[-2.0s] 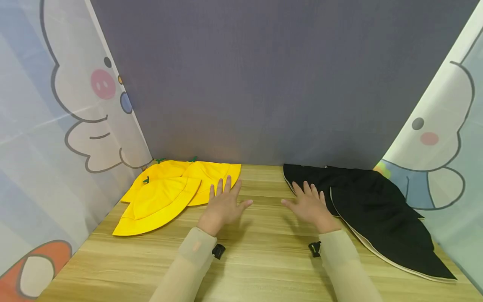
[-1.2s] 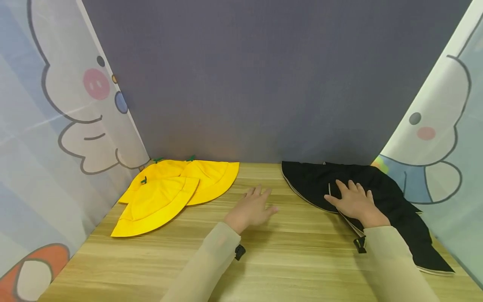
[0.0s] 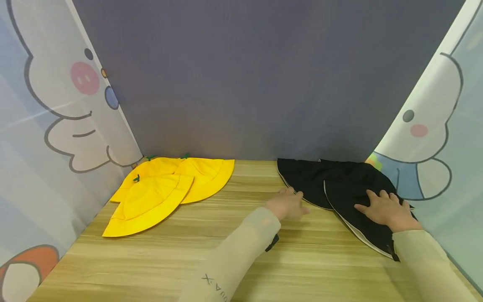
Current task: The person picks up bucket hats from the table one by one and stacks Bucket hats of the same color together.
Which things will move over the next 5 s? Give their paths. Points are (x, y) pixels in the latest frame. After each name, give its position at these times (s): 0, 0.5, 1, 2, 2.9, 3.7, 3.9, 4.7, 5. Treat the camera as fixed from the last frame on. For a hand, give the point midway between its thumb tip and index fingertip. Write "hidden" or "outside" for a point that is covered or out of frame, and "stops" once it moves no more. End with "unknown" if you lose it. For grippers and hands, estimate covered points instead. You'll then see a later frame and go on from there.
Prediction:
black bucket hat with cream trim: (371, 216) (371, 216) (367, 216) (359, 218) (341, 217) (327, 216) (320, 214) (288, 209) (275, 209)
left hand: (309, 205) (314, 203) (318, 204) (319, 200) (306, 204) (292, 199) (287, 199) (258, 199) (245, 202)
right hand: (367, 201) (390, 206) unknown

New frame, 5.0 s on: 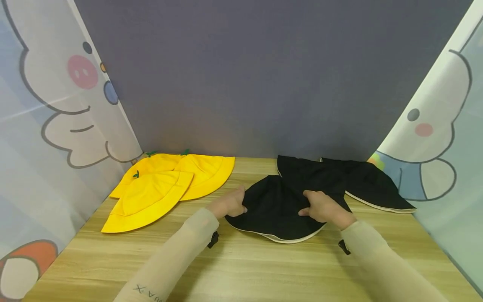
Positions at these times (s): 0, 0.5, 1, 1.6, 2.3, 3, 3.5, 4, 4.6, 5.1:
black bucket hat with cream trim: (275, 208) (260, 210) (254, 210) stops
left hand: (245, 200) (231, 208) (222, 211) (236, 212) (241, 221) stops
right hand: (304, 205) (287, 210) (282, 213) (280, 220) (272, 226) (274, 226) (276, 228) (292, 219) (321, 206) (336, 201)

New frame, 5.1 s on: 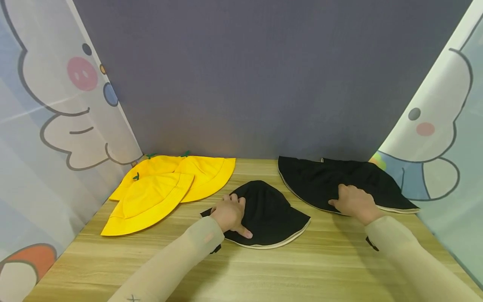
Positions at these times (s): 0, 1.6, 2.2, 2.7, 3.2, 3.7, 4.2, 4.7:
black bucket hat with cream trim: (317, 183) (318, 184) (327, 192) (332, 195) stops
left hand: (243, 225) (244, 225) (244, 225) (243, 227) (241, 227) (262, 216) (293, 199) (301, 192)
right hand: (338, 202) (347, 191) (360, 197) (367, 205) (366, 206) stops

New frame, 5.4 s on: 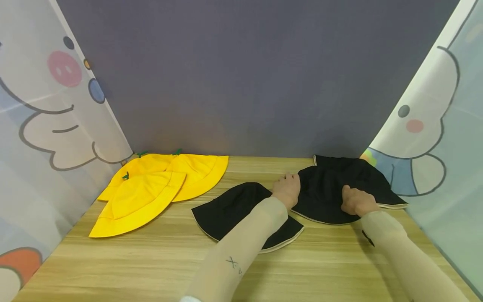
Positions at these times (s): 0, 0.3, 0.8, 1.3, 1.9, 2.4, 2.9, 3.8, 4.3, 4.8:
black bucket hat with cream trim: (324, 194) (325, 193) (327, 190) (315, 182) (300, 175) (278, 178) (262, 186) (249, 210) (250, 214) (253, 209)
left hand: (297, 190) (301, 193) (301, 186) (286, 171) (264, 163) (245, 171) (226, 181) (211, 212) (208, 219) (213, 212)
right hand: (350, 202) (350, 202) (355, 200) (348, 189) (335, 180) (316, 181) (300, 188) (284, 209) (283, 218) (287, 214)

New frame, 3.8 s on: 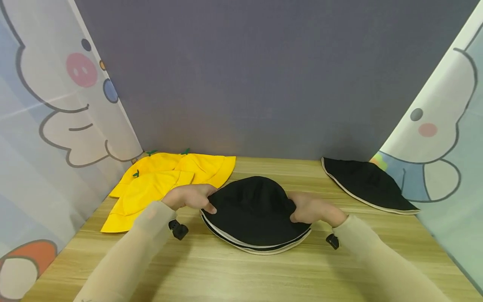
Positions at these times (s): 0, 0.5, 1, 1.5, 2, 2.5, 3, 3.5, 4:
left hand: (218, 211) (215, 218) (220, 211) (223, 212) (221, 208) (239, 210) (251, 216) stops

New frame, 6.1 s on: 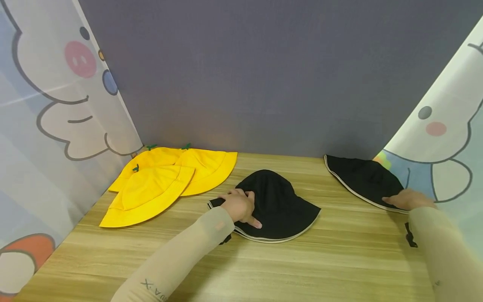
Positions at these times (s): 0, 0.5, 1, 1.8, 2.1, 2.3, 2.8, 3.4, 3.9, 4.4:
black bucket hat with cream trim: hidden hidden (354, 186) (347, 188) (343, 189) (341, 190) (336, 192) (333, 192) stops

